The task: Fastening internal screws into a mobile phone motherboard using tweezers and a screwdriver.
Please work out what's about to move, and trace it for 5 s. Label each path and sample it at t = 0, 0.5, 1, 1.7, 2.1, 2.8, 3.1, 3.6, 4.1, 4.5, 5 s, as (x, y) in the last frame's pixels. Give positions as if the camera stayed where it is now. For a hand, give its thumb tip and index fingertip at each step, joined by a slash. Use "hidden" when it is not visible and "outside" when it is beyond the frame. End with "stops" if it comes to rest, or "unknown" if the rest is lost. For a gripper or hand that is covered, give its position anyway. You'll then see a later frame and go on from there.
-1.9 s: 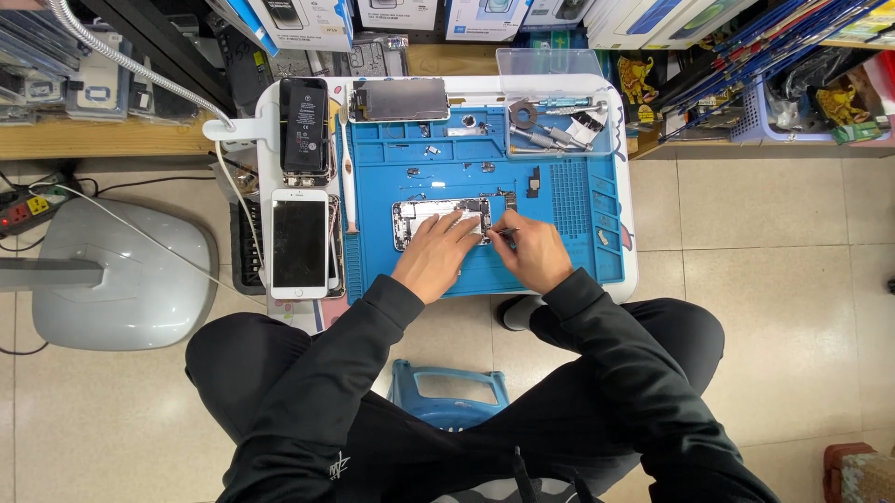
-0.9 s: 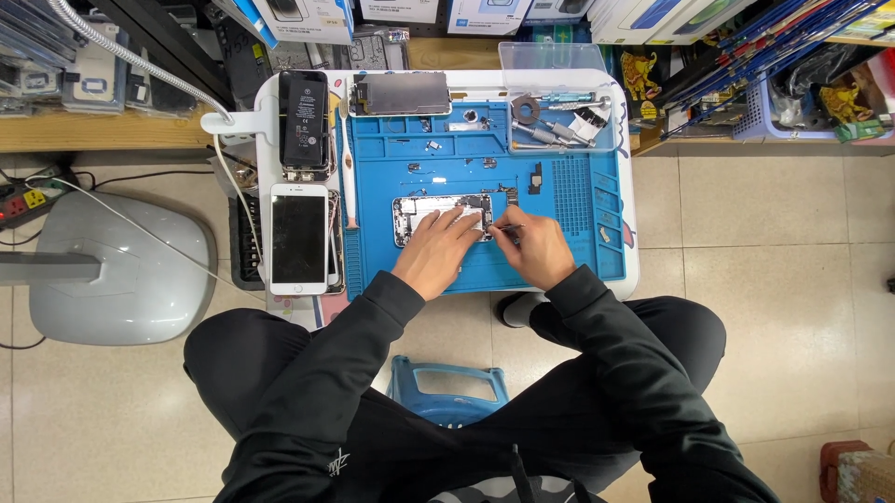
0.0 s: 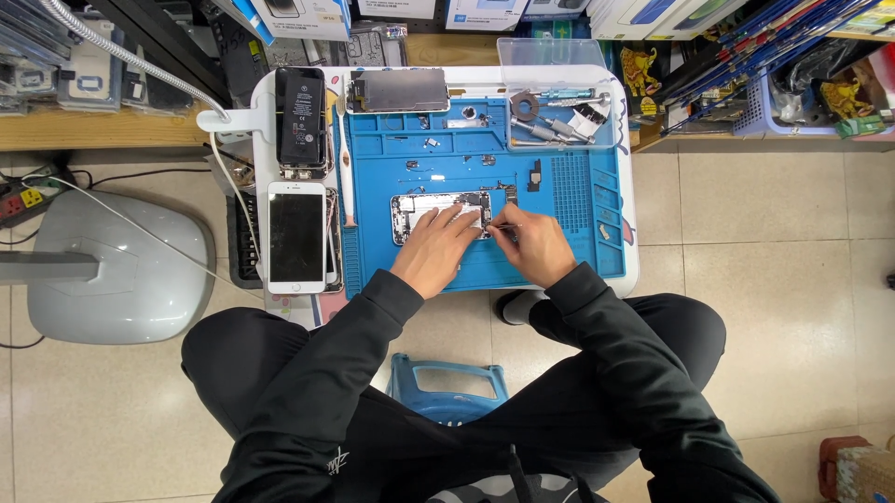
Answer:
metal tweezers: (508, 228) (508, 227) (511, 224) (513, 223) (517, 219) (527, 198) (527, 197) (527, 198) (530, 195) (527, 222) (521, 224)
left hand: (466, 249)/(479, 231) (466, 249)/(479, 231) (467, 248)/(479, 231) (467, 247)/(479, 230) (473, 246)/(480, 228) (466, 217)/(474, 211) (469, 215)/(476, 216) (471, 219)/(475, 219) (464, 211)/(469, 211) (467, 207)/(468, 201) (470, 208)/(469, 201)
right hand: (495, 228)/(498, 226) (496, 228)/(498, 226) (497, 225)/(499, 224) (496, 225)/(496, 225) (497, 223)/(499, 224) (497, 201)/(496, 210) (498, 202)/(498, 211) (499, 203)/(497, 211) (499, 200)/(499, 206) (489, 212)/(487, 207) (489, 212)/(482, 211)

